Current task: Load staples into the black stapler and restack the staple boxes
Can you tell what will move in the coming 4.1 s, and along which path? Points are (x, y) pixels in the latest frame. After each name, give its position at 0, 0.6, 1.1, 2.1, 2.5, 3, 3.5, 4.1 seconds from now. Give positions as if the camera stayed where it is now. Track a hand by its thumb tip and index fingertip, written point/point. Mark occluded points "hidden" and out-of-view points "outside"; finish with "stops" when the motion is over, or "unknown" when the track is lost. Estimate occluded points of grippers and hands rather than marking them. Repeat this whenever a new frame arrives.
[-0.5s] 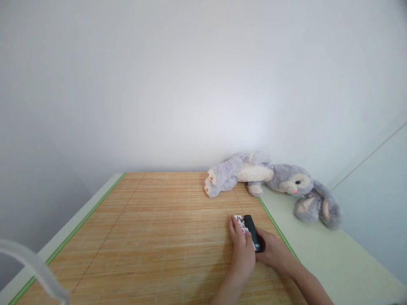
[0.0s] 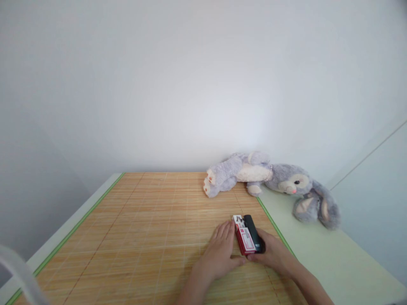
left hand: (246, 265)/(237, 222) (215, 259)/(210, 229) (178, 268)/(175, 241) stops
right hand: (253, 256)/(247, 231) (262, 255)/(266, 225) (197, 272)/(200, 244) (196, 269)/(200, 243) stops

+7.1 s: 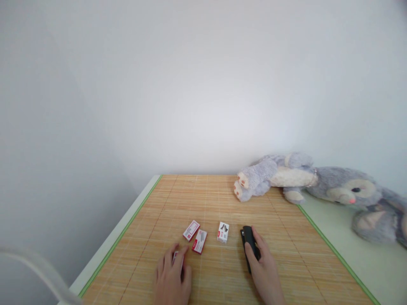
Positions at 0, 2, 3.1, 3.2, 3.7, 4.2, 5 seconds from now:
white and red staple box with sliding tray: (200, 241) (232, 285) (220, 277) (220, 276) (208, 280) (209, 280) (225, 280)
left hand: (182, 264)/(187, 246) (225, 304)/(224, 277) (219, 292)/(216, 251) (218, 291)/(216, 251) (207, 293)/(208, 276) (209, 292)/(208, 275) (211, 285)/(210, 272)
right hand: (248, 244)/(251, 230) (240, 286)/(246, 285) (218, 246)/(219, 248) (217, 245)/(217, 248) (216, 285)/(211, 291) (214, 289)/(209, 288) (242, 290)/(233, 267)

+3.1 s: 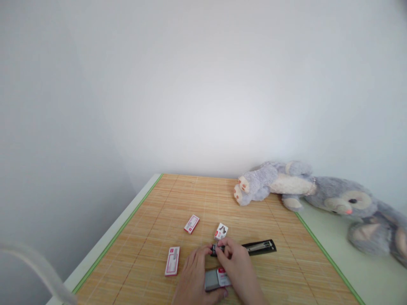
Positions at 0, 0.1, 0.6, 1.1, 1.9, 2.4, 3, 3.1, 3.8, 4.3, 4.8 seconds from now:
black stapler: (244, 249) (244, 248) (243, 249) (243, 249) (243, 249) (243, 249) (243, 249) (243, 249) (238, 245) (220, 242) (230, 255)
white and red staple box with sliding tray: (218, 278) (218, 278) (206, 281) (207, 281) (223, 281) (207, 282) (224, 284) (224, 282) (226, 284) (226, 284) (191, 286)
left hand: (217, 293)/(215, 252) (215, 293)/(215, 252) (204, 294)/(205, 276) (207, 292)/(206, 276) (209, 286)/(208, 273) (209, 298)/(209, 275) (217, 300)/(218, 273) (220, 300)/(219, 270) (226, 273)/(221, 249) (225, 273)/(222, 251) (189, 279)/(183, 270)
right hand: (217, 247)/(218, 249) (216, 247)/(216, 249) (214, 286)/(209, 291) (212, 289)/(207, 289) (239, 292)/(231, 269) (215, 288)/(212, 289) (233, 299)/(225, 285) (232, 304)/(223, 283) (262, 249)/(258, 240) (219, 245)/(221, 242) (230, 259)/(228, 255)

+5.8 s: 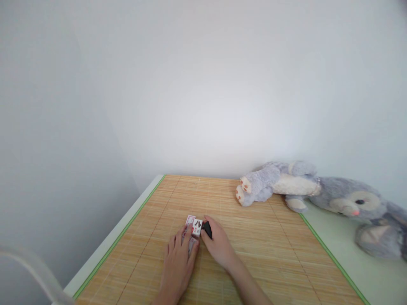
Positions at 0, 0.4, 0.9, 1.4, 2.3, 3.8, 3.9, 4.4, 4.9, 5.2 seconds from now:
black stapler: (207, 229) (193, 227) (176, 221) (182, 222) (180, 236) stops
small white box with black picture: (197, 227) (185, 226) (171, 222) (175, 223) stops
small red-bordered staple box: (189, 222) (178, 223) (165, 220) stops
white and red staple box with sliding tray: (193, 244) hidden hidden hidden (168, 242) stops
left hand: (193, 243)/(193, 226) (178, 242)/(180, 227) (162, 235)/(166, 225) (167, 235)/(171, 225) (228, 265)/(230, 241) (225, 260)/(222, 236) stops
right hand: (204, 230)/(204, 216) (191, 225)/(194, 216) (174, 222)/(183, 210) (180, 222)/(187, 210) (236, 262)/(236, 239) stops

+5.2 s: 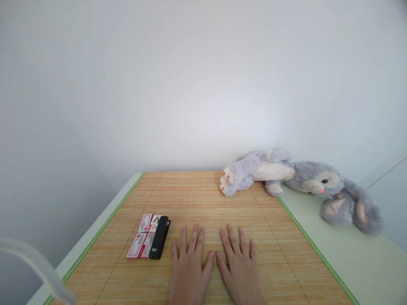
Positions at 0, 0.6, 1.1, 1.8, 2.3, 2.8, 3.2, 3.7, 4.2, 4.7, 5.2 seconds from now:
black stapler: (160, 237) (159, 235) (198, 224) (208, 232) (222, 231) stops
white and red staple box with sliding tray: (147, 245) (147, 245) (147, 245) (147, 245) (147, 245) (181, 250) (220, 261) (219, 262) (206, 264) (219, 261) (217, 261)
left hand: (208, 252)/(205, 229) (214, 275)/(213, 248) (211, 275)/(208, 252) (208, 261)/(203, 238) (180, 256)/(178, 236) (176, 271)/(180, 264) (210, 276)/(215, 274) (205, 275)/(206, 260) (204, 277)/(205, 261) (206, 276)/(207, 261) (208, 266)/(207, 251)
right hand: (218, 253)/(221, 231) (152, 241)/(170, 217) (199, 226)/(191, 210) (211, 218)/(213, 214) (262, 235)/(259, 223) unknown

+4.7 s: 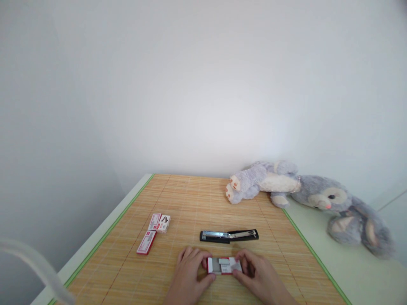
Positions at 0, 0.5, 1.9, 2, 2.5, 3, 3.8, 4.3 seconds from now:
black stapler: (229, 236) (229, 236) (224, 237) (224, 237) (227, 237) (218, 236) (227, 235) (228, 250)
white and red staple box with sliding tray: (225, 265) (224, 265) (223, 266) (223, 266) (223, 266) (223, 266) (225, 267) (210, 258)
left hand: (213, 277)/(214, 263) (215, 268)/(214, 254) (211, 247)/(210, 235) (212, 247)/(210, 236) (211, 247)/(210, 235) (211, 248)/(210, 235) (213, 266)/(230, 259) (205, 275)/(218, 246)
right hand: (236, 270)/(235, 265) (224, 270)/(220, 261) (217, 238)/(218, 237) (216, 240)/(215, 241) (242, 240)/(236, 221) (226, 231)/(231, 232) (223, 231)/(224, 229) (223, 237)/(225, 234)

